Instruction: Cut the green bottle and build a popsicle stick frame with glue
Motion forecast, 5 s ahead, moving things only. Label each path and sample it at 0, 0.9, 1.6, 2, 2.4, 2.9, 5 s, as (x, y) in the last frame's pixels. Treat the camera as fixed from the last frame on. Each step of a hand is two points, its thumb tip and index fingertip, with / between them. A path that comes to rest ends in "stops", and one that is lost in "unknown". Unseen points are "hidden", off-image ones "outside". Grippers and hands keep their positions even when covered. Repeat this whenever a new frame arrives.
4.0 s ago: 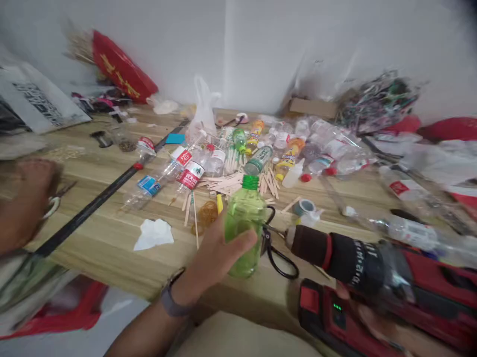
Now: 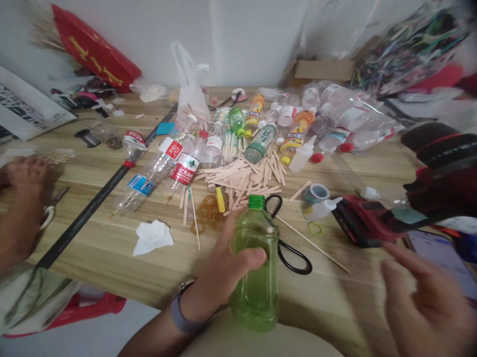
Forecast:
green plastic bottle without cap: (255, 266) (225, 252) (255, 272) (264, 275) (256, 266) (256, 257) hidden
black scissors: (285, 240) (277, 233) (320, 241) (330, 241) (323, 267) (316, 263) (325, 271)
left hand: (263, 250)/(251, 212) (208, 215)/(239, 230) (239, 214)/(271, 236) (254, 225)/(279, 243) (249, 217)/(268, 233) (249, 218)/(252, 215) unknown

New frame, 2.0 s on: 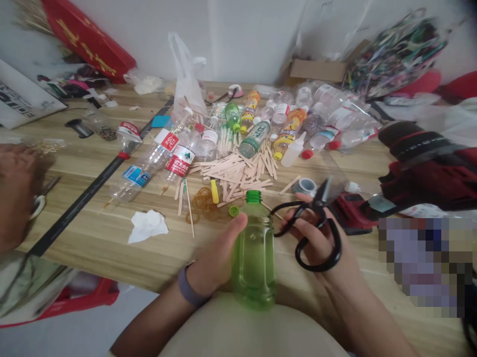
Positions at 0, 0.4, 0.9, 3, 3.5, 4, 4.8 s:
green plastic bottle without cap: (253, 253) (246, 246) (247, 240) hidden hidden (241, 220) (228, 244)
black scissors: (313, 224) (305, 246) (300, 243) (307, 250) (309, 256) (305, 250) (297, 249)
left hand: (246, 209)/(268, 227) (241, 203)/(259, 218) (241, 205)/(245, 203) unknown
right hand: (295, 220)/(294, 202) (305, 254)/(289, 227) (305, 248)/(287, 225) (330, 247)/(297, 239) (330, 246)/(300, 242) (299, 252)/(293, 235) (294, 258)/(291, 238)

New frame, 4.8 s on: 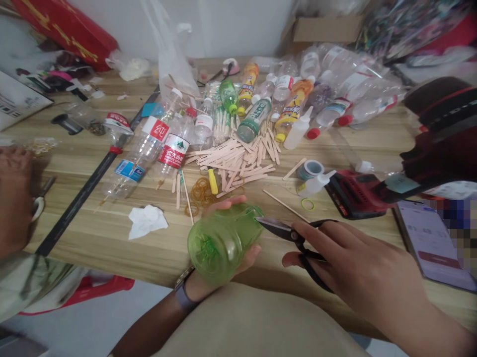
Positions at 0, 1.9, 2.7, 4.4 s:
green plastic bottle without cap: (224, 241) (226, 221) (228, 214) (239, 228)
left hand: (261, 245)/(236, 205) (253, 236)/(249, 210) (251, 228)/(252, 206) (237, 198)/(256, 230)
right hand: (299, 253)/(296, 228) (291, 257)/(295, 231) (295, 243)/(295, 225) (294, 242)/(290, 227)

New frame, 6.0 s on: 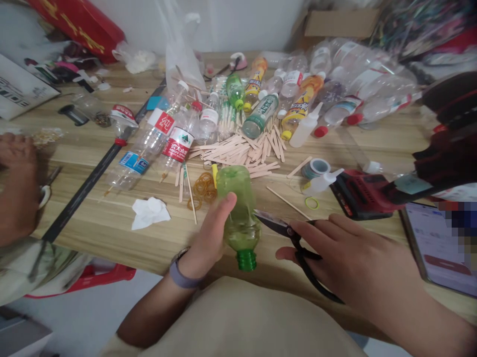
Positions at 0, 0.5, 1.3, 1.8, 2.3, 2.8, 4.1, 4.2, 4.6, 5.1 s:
green plastic bottle without cap: hidden hidden (247, 227) (250, 231) (241, 230) (248, 239) (234, 206) (232, 201) (226, 194) (249, 214)
black scissors: (300, 243) (302, 235) (304, 240) (303, 237) (301, 237) hidden (291, 233) (290, 231) (288, 231) (285, 212)
right hand: (286, 247)/(296, 231) (294, 239)/(298, 220) (299, 247)/(299, 227) (306, 240)/(293, 224) (296, 231)/(292, 218) (254, 255)/(250, 212) (304, 208)/(306, 210) (296, 222)/(296, 218) (288, 232)/(286, 217) (291, 207)/(291, 189)

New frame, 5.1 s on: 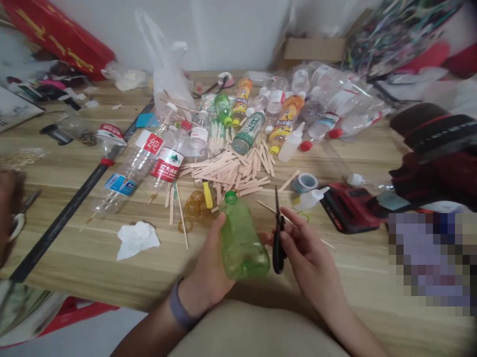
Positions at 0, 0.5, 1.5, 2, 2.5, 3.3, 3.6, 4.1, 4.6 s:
green plastic bottle without cap: (241, 240) (229, 231) (205, 214) (212, 214) (218, 216) (219, 219) (219, 221) (214, 220) (212, 224)
black scissors: (278, 234) (263, 231) (311, 243) (292, 282) (271, 267) (270, 266) (274, 272) (276, 274) (279, 273)
right hand: (283, 230)/(281, 210) (274, 232)/(271, 214) (298, 242)/(280, 227) (259, 252)/(249, 239) (267, 242)/(252, 228) (270, 247)/(253, 238) (272, 251)/(254, 240) (270, 255)/(255, 242) (265, 254)/(256, 254)

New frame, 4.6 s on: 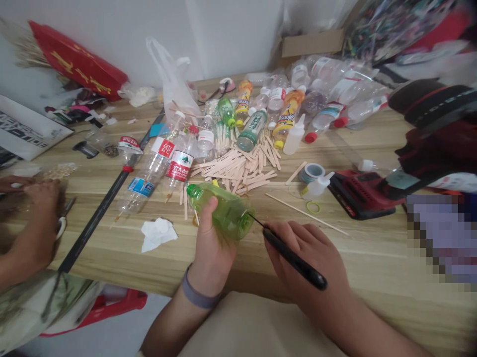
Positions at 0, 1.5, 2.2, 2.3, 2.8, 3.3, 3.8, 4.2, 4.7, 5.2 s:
black scissors: (286, 251) (283, 259) (279, 259) (278, 258) (289, 235) (266, 231) (257, 227) (261, 217) (278, 220) (276, 223)
right hand: (271, 233)/(263, 234) (283, 238)/(266, 238) (279, 237)/(265, 238) (280, 237)/(266, 238) (270, 233)/(266, 243) (270, 224)/(264, 235) (267, 222)/(260, 231) (264, 220)/(263, 235) (260, 218)/(261, 241) (257, 215)/(257, 242)

